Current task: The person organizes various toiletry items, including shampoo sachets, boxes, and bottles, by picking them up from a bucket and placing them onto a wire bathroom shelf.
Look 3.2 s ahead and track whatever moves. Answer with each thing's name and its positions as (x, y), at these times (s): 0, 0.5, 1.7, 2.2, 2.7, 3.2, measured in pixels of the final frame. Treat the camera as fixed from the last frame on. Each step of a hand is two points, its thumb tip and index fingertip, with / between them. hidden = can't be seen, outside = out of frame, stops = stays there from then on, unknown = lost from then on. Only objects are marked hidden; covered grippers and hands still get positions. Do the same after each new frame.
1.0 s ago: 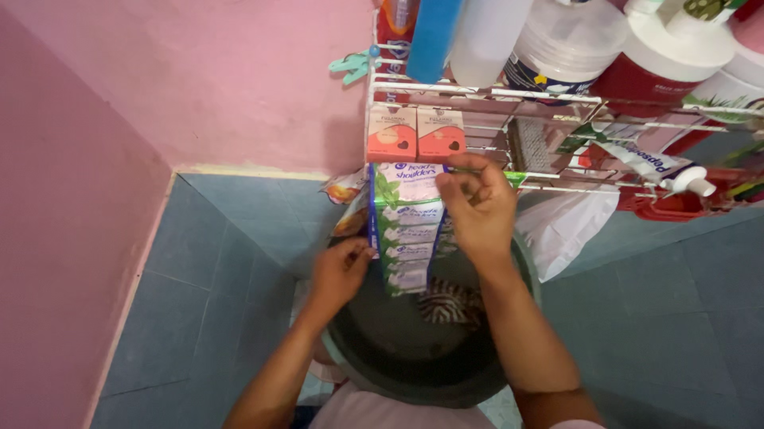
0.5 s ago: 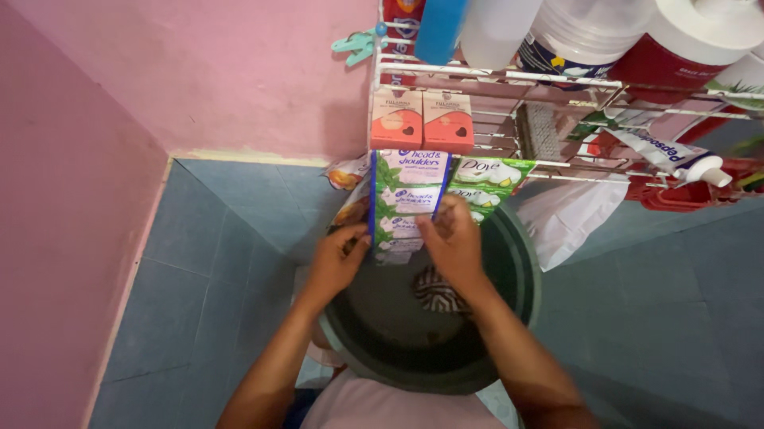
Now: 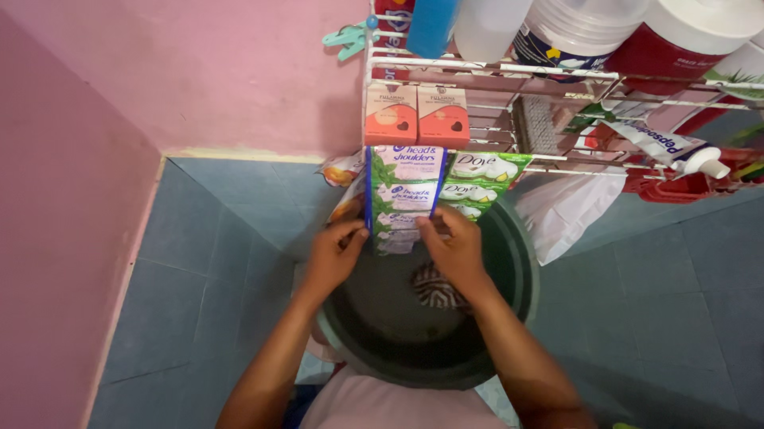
Head & Shoulders shampoo sachet strip: (402, 197) (405, 213) (401, 200) stops
left hand: (365, 231)/(364, 225) (363, 225)/(365, 216) (367, 217)/(369, 197) (322, 249)/(327, 247) (288, 252)/(307, 232) (321, 260)/(327, 243)
right hand: (420, 219)/(421, 211) (429, 213)/(427, 205) (421, 216)/(425, 212) (464, 233)/(459, 230) (526, 255)/(533, 240) (555, 258)/(548, 248)

